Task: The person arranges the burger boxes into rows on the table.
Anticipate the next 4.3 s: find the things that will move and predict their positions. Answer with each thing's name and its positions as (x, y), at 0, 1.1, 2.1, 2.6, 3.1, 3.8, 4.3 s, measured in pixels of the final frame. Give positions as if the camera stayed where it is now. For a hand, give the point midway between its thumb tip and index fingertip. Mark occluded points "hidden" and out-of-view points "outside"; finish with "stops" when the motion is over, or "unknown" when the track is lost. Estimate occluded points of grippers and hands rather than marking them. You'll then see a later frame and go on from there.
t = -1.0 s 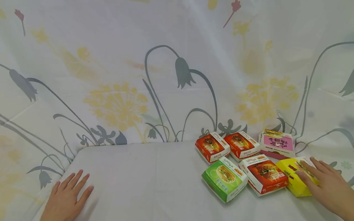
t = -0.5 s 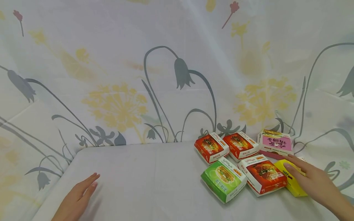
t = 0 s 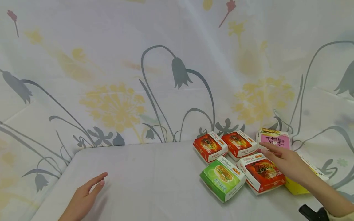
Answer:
red and white burger box: (210, 147) (210, 147) (191, 151) (178, 154) (166, 157) (147, 159) (145, 158)
left hand: (109, 176) (131, 176) (147, 166) (153, 157) (152, 155) (146, 155) (143, 155)
right hand: (261, 148) (221, 140) (200, 143) (188, 146) (176, 151) (158, 157) (154, 154)

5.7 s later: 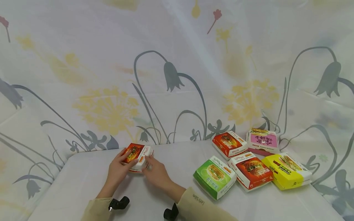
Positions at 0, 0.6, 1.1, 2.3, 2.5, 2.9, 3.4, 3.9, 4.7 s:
right hand: (146, 161) (147, 155) (148, 157) (142, 163) (141, 163) (143, 164) (148, 159) (160, 161) (216, 155)

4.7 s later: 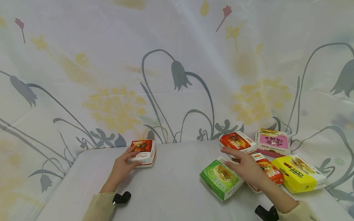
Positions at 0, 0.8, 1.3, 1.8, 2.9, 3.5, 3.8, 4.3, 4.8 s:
green and white burger box: (222, 178) (221, 179) (213, 181) (196, 182) (170, 187) (158, 186) (153, 185) (149, 185) (143, 185)
left hand: (143, 156) (143, 156) (143, 156) (143, 156) (141, 157) (140, 171) (140, 177) stops
right hand: (223, 155) (225, 166) (219, 169) (202, 171) (177, 175) (165, 174) (160, 174) (157, 174) (153, 185)

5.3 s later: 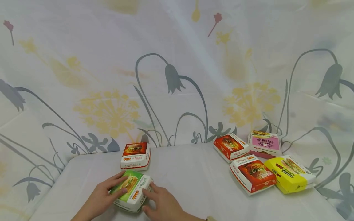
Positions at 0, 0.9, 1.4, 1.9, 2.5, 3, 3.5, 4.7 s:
green and white burger box: (132, 190) (132, 189) (134, 188) (135, 184) stops
left hand: (131, 181) (130, 180) (130, 175) (135, 171) (133, 173) (137, 181) (138, 185) (138, 186)
right hand: (144, 198) (148, 187) (147, 195) (148, 195) (146, 191) (144, 191) (144, 192) (163, 175)

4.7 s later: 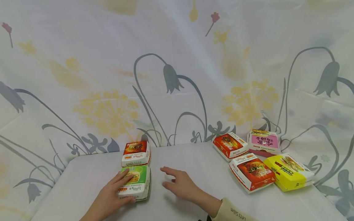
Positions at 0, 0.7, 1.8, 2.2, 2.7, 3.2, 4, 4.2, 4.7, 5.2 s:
red and white burger box: (230, 146) (230, 146) (230, 146) (230, 146) (225, 146) (219, 149) (198, 154) (193, 154) (184, 156) (178, 156)
right hand: (163, 175) (209, 139) (236, 138) (236, 142) (232, 144) (225, 147) (205, 152) (200, 153) (191, 155) (185, 156)

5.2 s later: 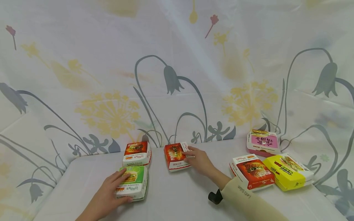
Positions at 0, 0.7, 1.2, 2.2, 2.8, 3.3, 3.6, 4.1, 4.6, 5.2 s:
left hand: (135, 185) (147, 163) (163, 152) (169, 156) (169, 153) (168, 152) (169, 152) (169, 151) (171, 153) (172, 157)
right hand: (185, 156) (182, 156) (181, 155) (184, 157) (188, 153) (184, 157) (182, 157) (181, 157) (180, 158) (178, 158)

